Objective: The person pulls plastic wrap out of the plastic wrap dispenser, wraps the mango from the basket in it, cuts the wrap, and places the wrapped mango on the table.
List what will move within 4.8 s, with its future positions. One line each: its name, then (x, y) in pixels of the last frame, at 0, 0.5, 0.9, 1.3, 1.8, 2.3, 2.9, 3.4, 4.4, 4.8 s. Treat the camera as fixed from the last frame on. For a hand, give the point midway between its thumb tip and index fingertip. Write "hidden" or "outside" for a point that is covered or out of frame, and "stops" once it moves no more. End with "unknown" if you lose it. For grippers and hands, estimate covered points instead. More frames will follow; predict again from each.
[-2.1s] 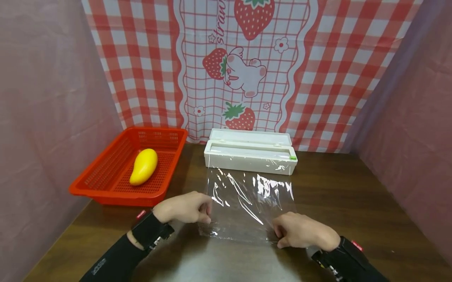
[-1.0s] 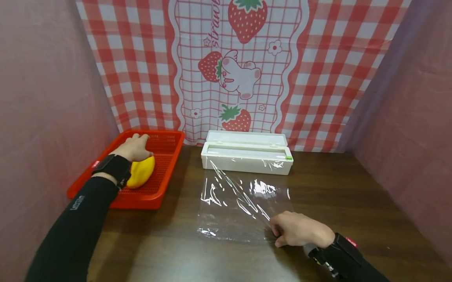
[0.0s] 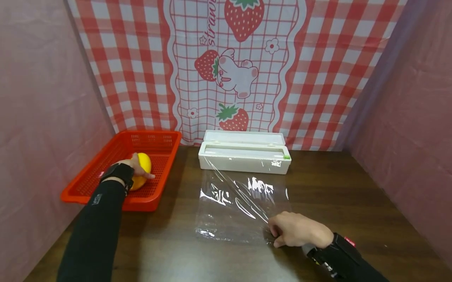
yellow mango: (141, 169) (145, 169) (146, 171) (149, 161) (165, 144) (197, 141) (232, 175) (247, 195) (258, 224) (258, 229)
clear plastic wrap sheet: (242, 205) (242, 206) (242, 205) (242, 205) (242, 204) (242, 206) (243, 205) (242, 213) (243, 196) (244, 197)
left hand: (150, 164) (153, 167) (154, 167) (157, 159) (173, 142) (205, 139) (239, 175) (253, 196) (262, 226) (263, 231)

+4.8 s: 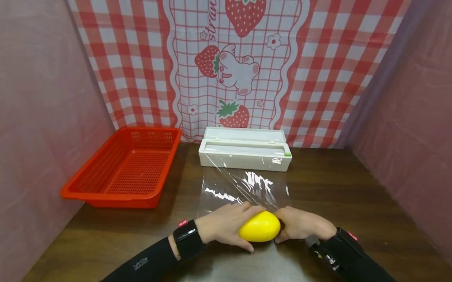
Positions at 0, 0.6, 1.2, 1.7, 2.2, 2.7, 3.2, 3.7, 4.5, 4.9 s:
yellow mango: (259, 227) (258, 228) (255, 229) (250, 229) (249, 228) (249, 227) (247, 223) (247, 222) (247, 221) (247, 215)
left hand: (264, 229) (260, 229) (256, 230) (247, 226) (239, 223) (241, 222) (238, 220) (239, 219) (238, 214) (236, 210)
right hand: (276, 235) (279, 229) (265, 229) (265, 227) (267, 224) (261, 223) (261, 221) (261, 219) (262, 218) (263, 213)

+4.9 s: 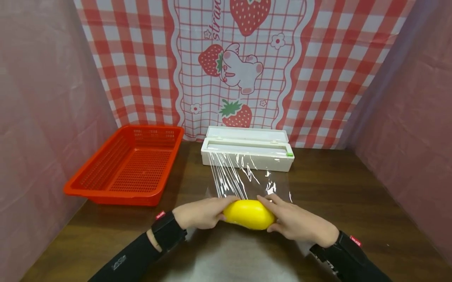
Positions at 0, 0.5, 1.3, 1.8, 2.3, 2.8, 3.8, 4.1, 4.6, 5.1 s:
yellow mango: (249, 215) (247, 207) (246, 202) (251, 202) (252, 200) (250, 196) (251, 184) (251, 180) (249, 176) (249, 173)
clear plastic wrap sheet: (249, 188) (248, 184) (247, 182) (249, 181) (248, 181) (248, 179) (250, 177) (251, 176) (250, 172) (249, 170)
left hand: (238, 209) (236, 199) (234, 191) (252, 204) (251, 202) (251, 196) (248, 184) (249, 179) (246, 171) (244, 168)
right hand: (265, 212) (266, 200) (265, 195) (266, 193) (265, 190) (261, 199) (261, 182) (262, 178) (261, 171) (263, 168)

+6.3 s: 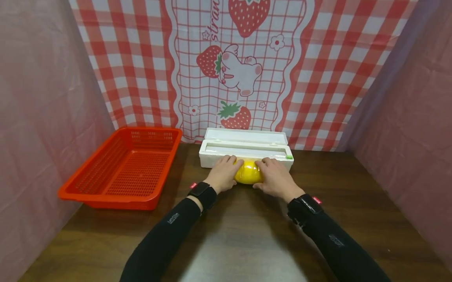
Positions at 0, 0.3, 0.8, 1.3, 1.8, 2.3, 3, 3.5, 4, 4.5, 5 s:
clear plastic wrap sheet: (248, 171) (248, 171) (249, 174) (250, 176) (250, 174) (250, 175) (259, 178) (259, 178) (260, 177) (265, 177) (260, 177)
left hand: (244, 173) (243, 170) (244, 172) (244, 172) (242, 174) (246, 174) (251, 174) (251, 174) (251, 173) (255, 168) (278, 157)
right hand: (258, 173) (259, 175) (258, 174) (258, 176) (257, 176) (258, 175) (268, 164) (286, 154) (290, 155) stops

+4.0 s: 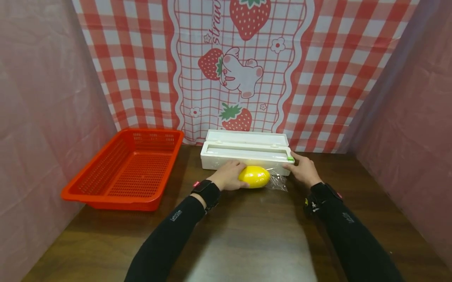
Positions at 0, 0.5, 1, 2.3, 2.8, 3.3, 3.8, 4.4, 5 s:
green slide cutter: (290, 159) (290, 159) (290, 159) (292, 160) (286, 159) (275, 158) (271, 157) (267, 158) (267, 158)
left hand: (252, 175) (256, 169) (279, 159) (293, 159) (291, 161) (278, 158) (273, 158) (268, 158) (269, 159)

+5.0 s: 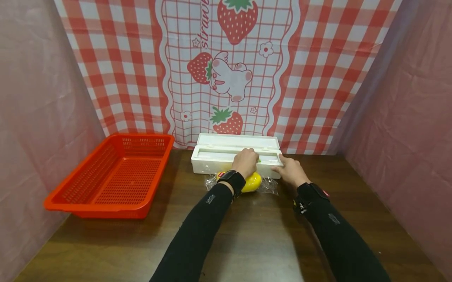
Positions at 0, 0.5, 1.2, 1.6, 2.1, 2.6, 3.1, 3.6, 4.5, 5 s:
green slide cutter: (258, 161) (259, 160) (258, 160) (257, 161) (255, 160) (254, 160) (252, 160) (249, 160) (245, 160) (242, 160)
left hand: (260, 161) (261, 161) (260, 162) (260, 162) (258, 162) (256, 162) (254, 161) (251, 161) (248, 161) (246, 161)

